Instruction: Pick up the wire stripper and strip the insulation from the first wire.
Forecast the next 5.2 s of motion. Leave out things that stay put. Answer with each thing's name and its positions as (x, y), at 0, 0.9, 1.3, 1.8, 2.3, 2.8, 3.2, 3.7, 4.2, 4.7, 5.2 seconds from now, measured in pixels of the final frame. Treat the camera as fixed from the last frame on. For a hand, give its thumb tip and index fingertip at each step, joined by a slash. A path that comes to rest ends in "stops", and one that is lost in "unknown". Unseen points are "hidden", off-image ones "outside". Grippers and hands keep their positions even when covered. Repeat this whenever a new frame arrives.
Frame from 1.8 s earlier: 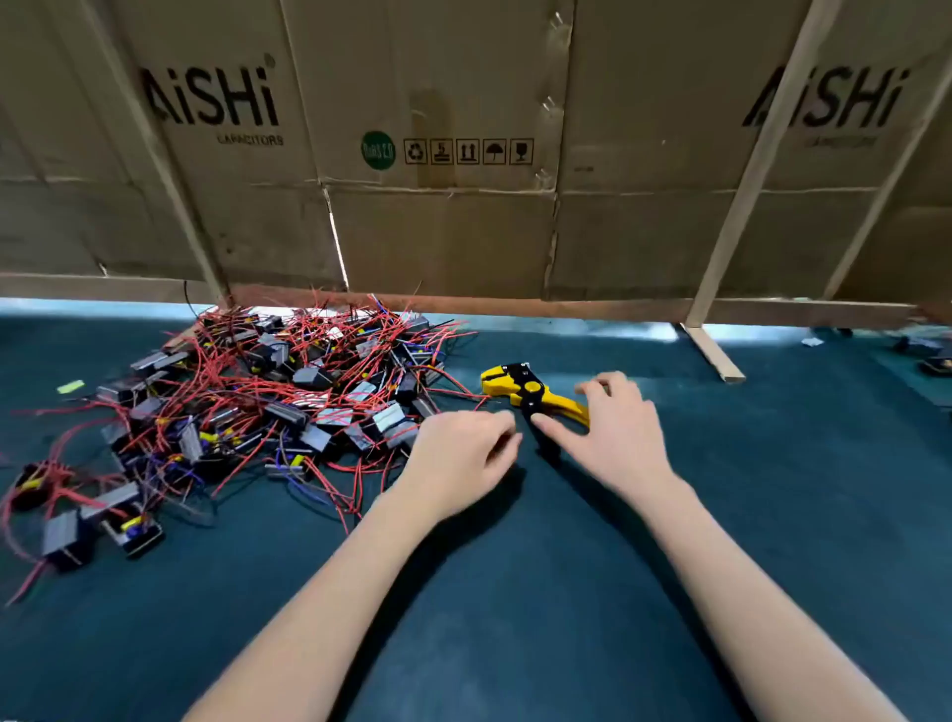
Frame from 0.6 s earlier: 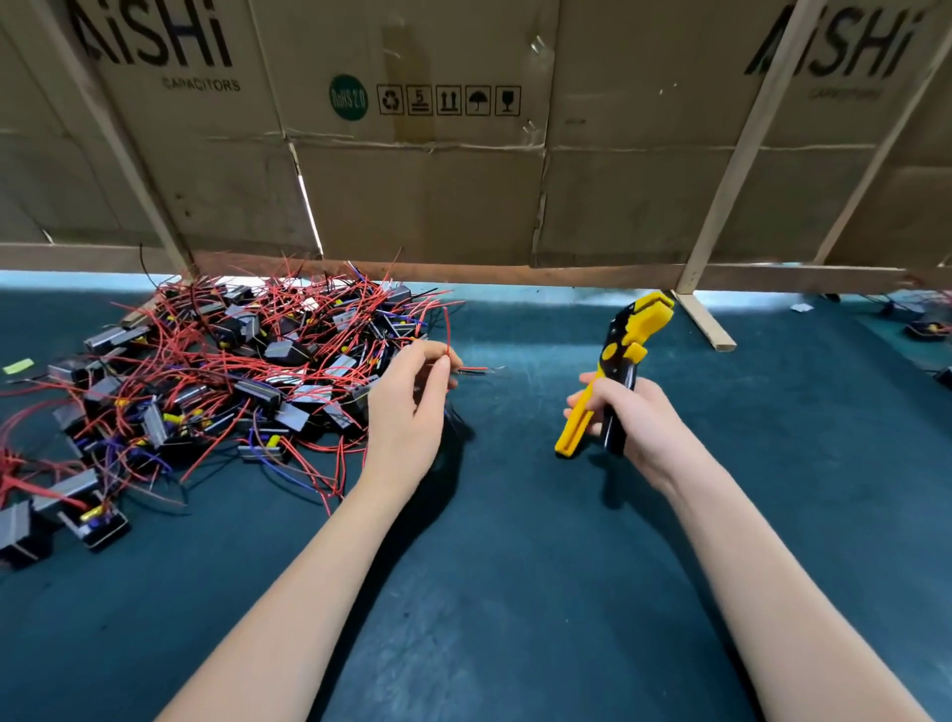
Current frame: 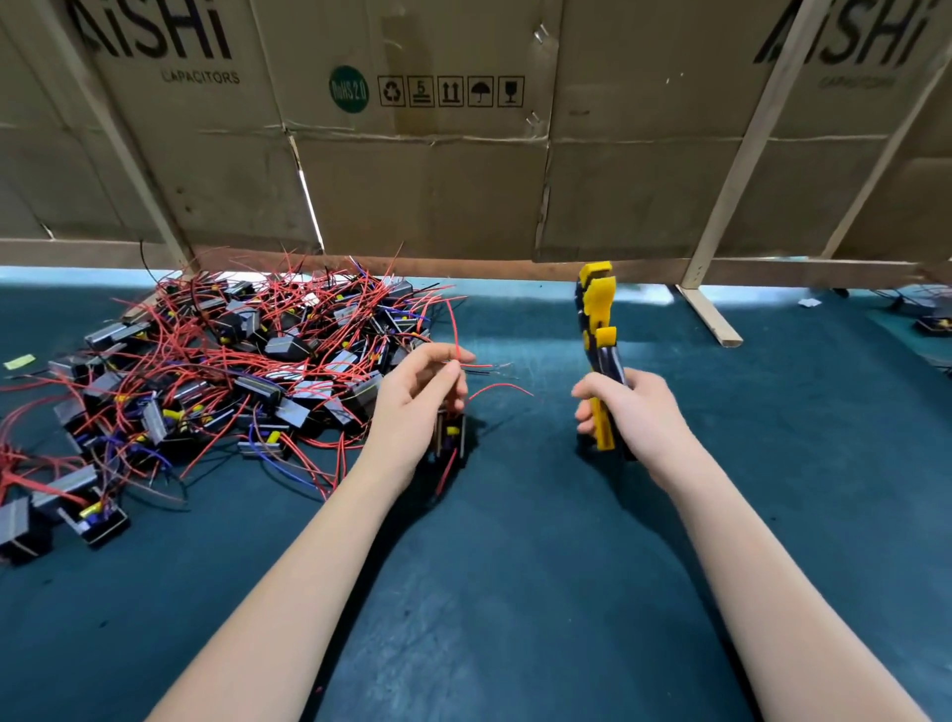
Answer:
yellow and black wire stripper: (601, 345) (652, 337) (607, 350) (566, 380) (554, 380) (562, 378) (610, 355) (593, 343) (565, 380) stops
black capacitor module with red wires: (451, 433) (440, 443) (449, 430) (462, 412) (465, 411) (466, 413) (477, 422) (474, 417) (467, 411) stops
left hand: (451, 369)/(466, 363) (448, 456)/(474, 445) (473, 446)/(484, 437) (486, 410)/(489, 414) (482, 404)/(483, 414) (474, 412)/(485, 400) (489, 437)/(493, 431) (494, 405)/(493, 421) (487, 392)/(476, 425) (498, 408)/(482, 432) (499, 413)/(485, 435)
right hand: (574, 390)/(577, 398) (620, 350)/(626, 382) (582, 372)/(608, 397) (574, 410)/(617, 387) (572, 421)/(609, 399) (573, 405)/(616, 412) (608, 388)/(661, 380) (589, 372)/(637, 357) (581, 412)/(616, 396) (578, 416)/(619, 399) (574, 409)/(618, 407)

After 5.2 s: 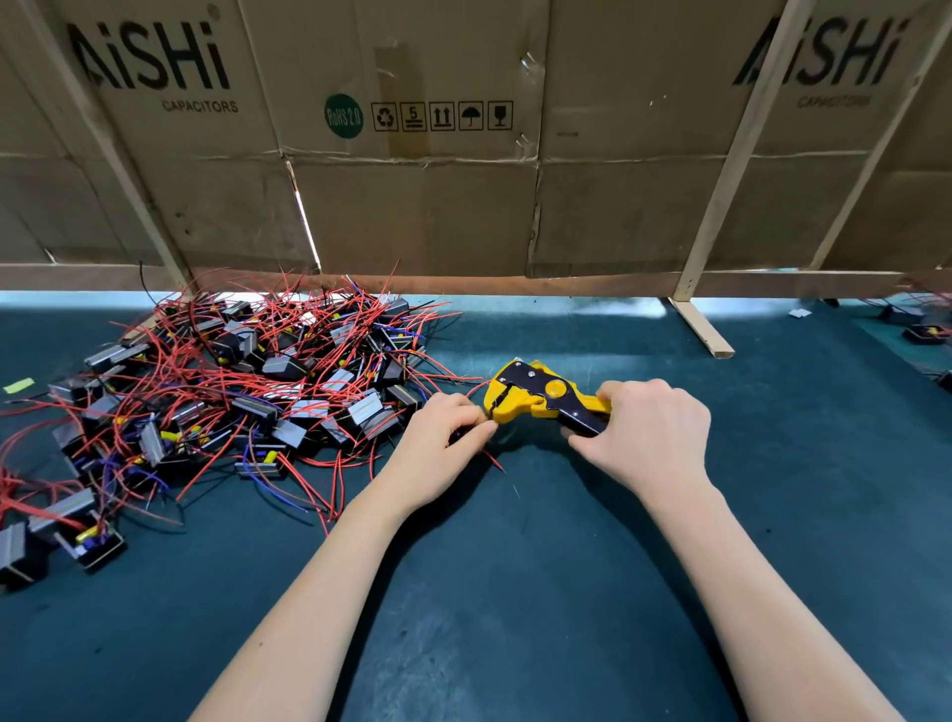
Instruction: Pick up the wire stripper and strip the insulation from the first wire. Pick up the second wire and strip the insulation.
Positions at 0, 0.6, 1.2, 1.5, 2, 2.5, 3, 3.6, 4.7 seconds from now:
yellow and black wire stripper: (553, 396) (618, 342) (600, 380) (654, 347) (617, 347) (585, 358) (631, 343) (550, 385) (564, 385)
black capacitor module with red wires: (461, 435) (584, 457) (692, 438) (750, 427) stops
black capacitor module with red wires: hidden hidden hidden (406, 372) (492, 456) (497, 462) (472, 440) (434, 417) (462, 443)
left hand: (495, 429)/(481, 452) (555, 474)/(516, 359) (377, 384)/(363, 379) (396, 351)/(403, 344) (449, 442)/(469, 433) (509, 467)/(514, 456) (470, 408)/(477, 404) (466, 400)/(464, 411) (479, 415)/(477, 455)
right hand: (568, 424)/(612, 422) (600, 378)/(648, 368) (577, 404)/(616, 433) (621, 366)/(661, 393) (590, 367)/(586, 376) (568, 377)/(591, 412) (611, 364)/(648, 386) (550, 410)/(606, 405) (558, 412)/(616, 402)

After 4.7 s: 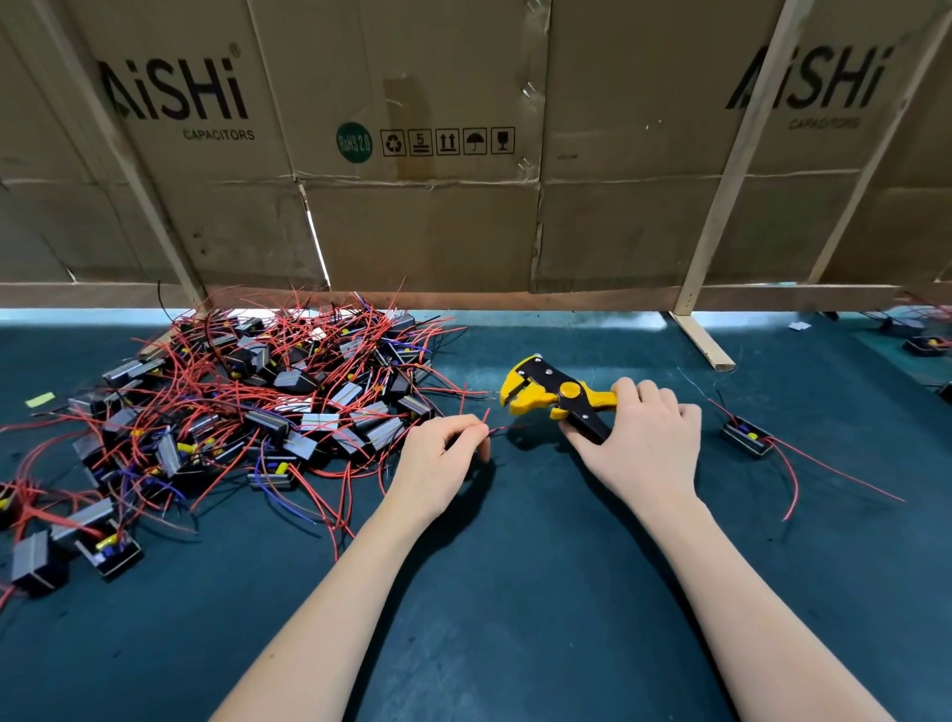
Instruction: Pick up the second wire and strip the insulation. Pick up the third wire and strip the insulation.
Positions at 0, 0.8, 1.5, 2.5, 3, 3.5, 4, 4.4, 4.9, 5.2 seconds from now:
yellow and black wire stripper: (567, 396) (549, 407) (594, 379) (656, 358) (661, 357) (664, 351) (631, 356) (596, 380) (580, 392) (575, 394)
black capacitor module with red wires: (467, 453) (468, 460) (461, 446) hidden hidden hidden (675, 389) stops
black capacitor module with red wires: (384, 433) (384, 433) (384, 433) (413, 437) (427, 438) (459, 411) (480, 462) (472, 474) (465, 466) (453, 467)
left hand: (484, 425)/(482, 465) (481, 433)/(471, 470) (476, 453)/(474, 418) (432, 424)/(433, 408) (433, 438)/(428, 414) (476, 400)/(462, 391) (495, 454)/(516, 452) (494, 432)/(495, 446) stops
right hand: (561, 422)/(618, 412) (552, 432)/(604, 429) (585, 403)/(645, 399) (631, 355)/(615, 399) (636, 346)/(616, 388) (635, 347)/(618, 385) (598, 369)/(620, 411) (583, 404)/(634, 406) (575, 415)/(631, 410) (570, 418)/(624, 413)

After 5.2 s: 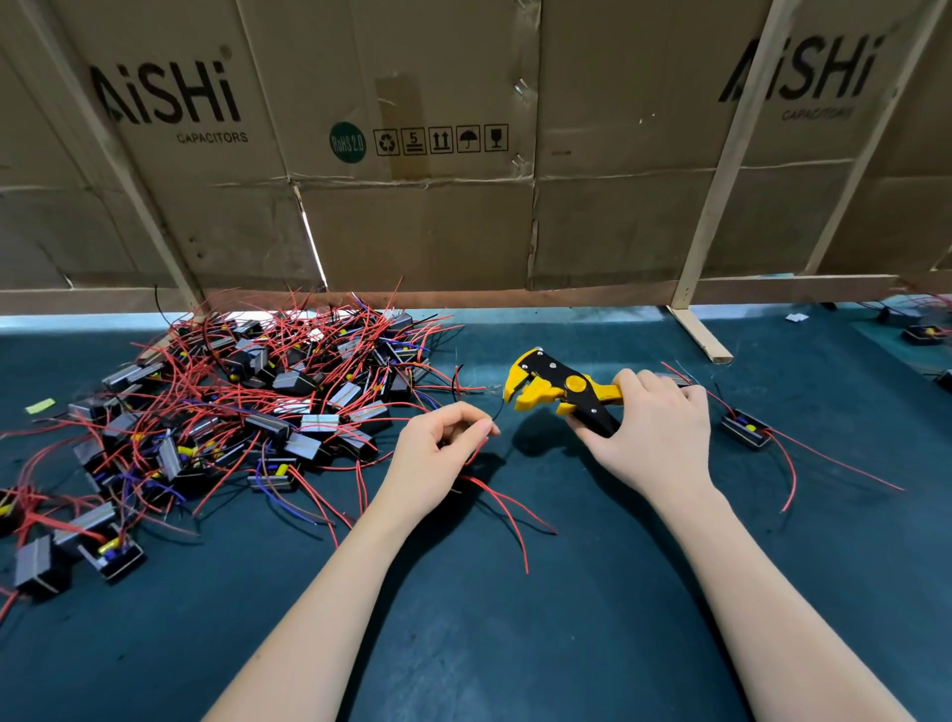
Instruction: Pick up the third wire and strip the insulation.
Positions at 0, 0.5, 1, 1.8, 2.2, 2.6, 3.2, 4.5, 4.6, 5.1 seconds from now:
yellow and black wire stripper: (573, 390) (569, 395) (566, 399) (596, 383) (591, 383) (575, 392) (570, 398) (596, 370) (596, 366) (615, 354)
black capacitor module with red wires: (452, 464) (458, 466) (458, 470) (469, 466) (478, 461) (453, 440) (450, 444) (476, 440) (478, 440) (564, 413)
left hand: (487, 424)/(496, 437) (490, 435)/(497, 447) (488, 437)/(493, 450) (506, 450)/(517, 430) (514, 454)/(517, 452) (480, 423)/(486, 431) (477, 420)/(481, 431) (501, 444)/(475, 424) (501, 447)/(475, 429) (498, 441)/(504, 380)
right hand: (569, 414)/(622, 407) (564, 420)/(619, 410) (567, 425)/(617, 419) (587, 405)/(641, 408) (583, 405)/(637, 406) (572, 419)/(626, 411) (566, 422)/(617, 415) (584, 393)/(640, 391) (584, 385)/(632, 394) (582, 374)/(624, 399)

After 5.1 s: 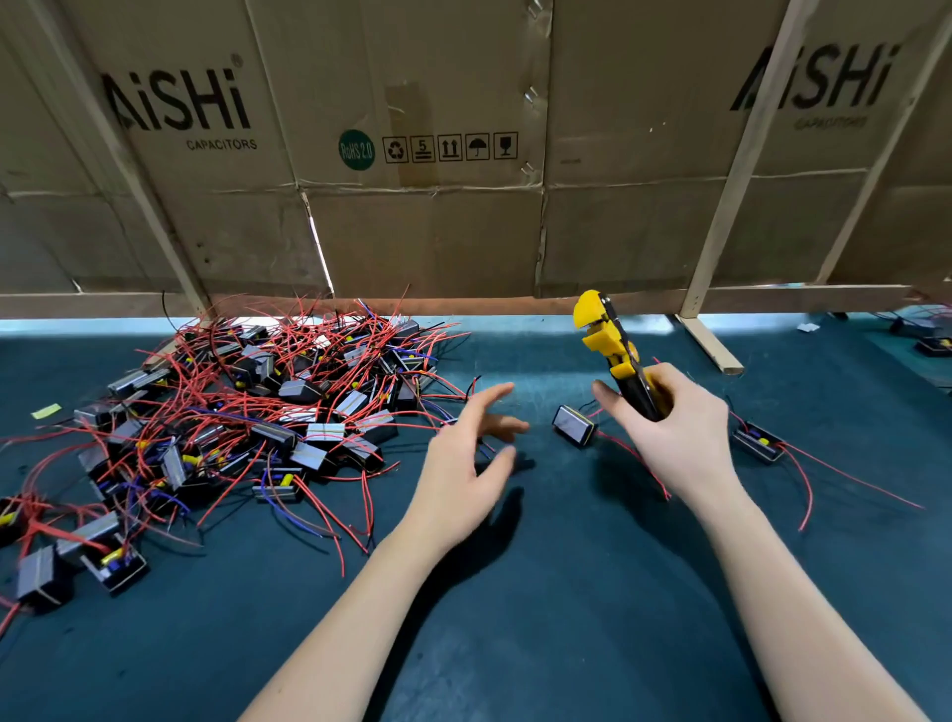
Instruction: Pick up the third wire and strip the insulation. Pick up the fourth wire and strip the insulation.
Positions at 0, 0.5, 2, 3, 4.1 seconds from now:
yellow and black wire stripper: (626, 366) (599, 383) (599, 384) (569, 409) (559, 416)
black capacitor module with red and black wires: hidden (465, 431) (472, 469) stops
left hand: (506, 453)/(512, 391) (467, 443)/(463, 414) (484, 433)/(489, 452) (500, 451)/(492, 478) (495, 451)/(486, 480)
right hand: (593, 386)/(635, 412) (575, 402)/(603, 432) (586, 408)/(641, 413) (569, 436)/(620, 422) (561, 442)/(611, 431)

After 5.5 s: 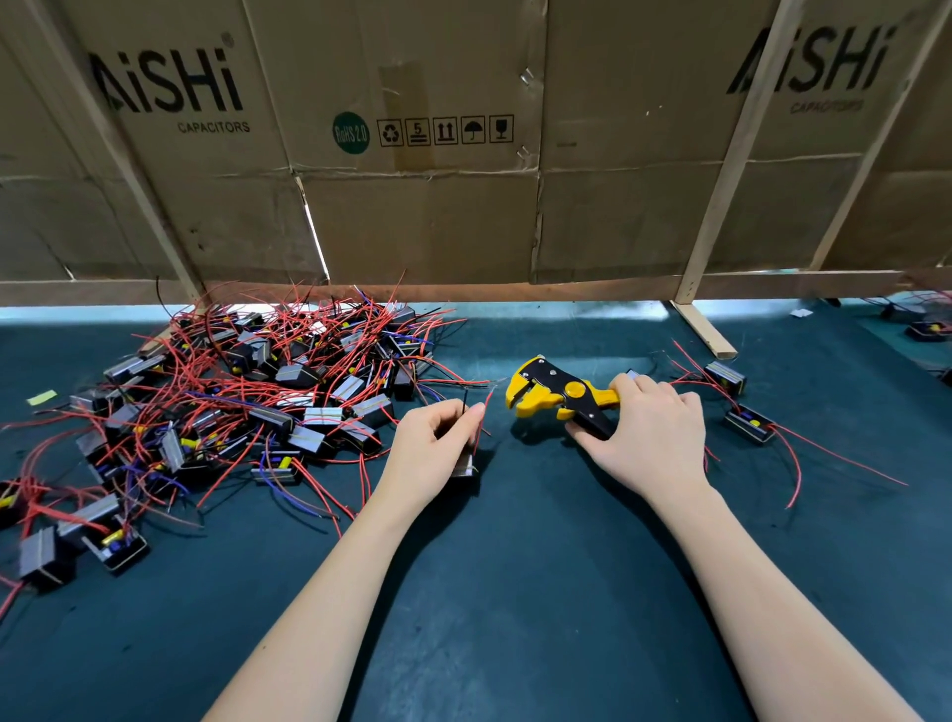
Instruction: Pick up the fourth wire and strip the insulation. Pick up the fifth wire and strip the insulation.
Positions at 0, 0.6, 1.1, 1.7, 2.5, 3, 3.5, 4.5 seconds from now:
yellow and black wire stripper: (573, 396) (577, 396) (581, 393) (568, 396) (564, 398) (561, 401) (600, 373) (627, 355)
black capacitor module with red and black wires: (463, 463) (479, 474) (471, 472) (473, 473) (475, 475) (473, 474) (596, 453) hidden
black capacitor module with red wires: (373, 408) (373, 408) (373, 408) (373, 408) (373, 408) (373, 408) (373, 408) (485, 441)
left hand: (481, 407)/(465, 447) (506, 442)/(493, 450) (490, 440)/(491, 435) (489, 444)/(489, 441) (491, 445)/(490, 442) (491, 444)/(490, 440) (534, 443)/(532, 392) (486, 454)/(500, 433)
right hand: (569, 420)/(616, 402) (572, 422)/(621, 402) (582, 421)/(630, 405) (565, 422)/(616, 407) (562, 426)/(610, 413) (561, 422)/(609, 417) (589, 395)/(639, 393) (599, 359)/(603, 406)

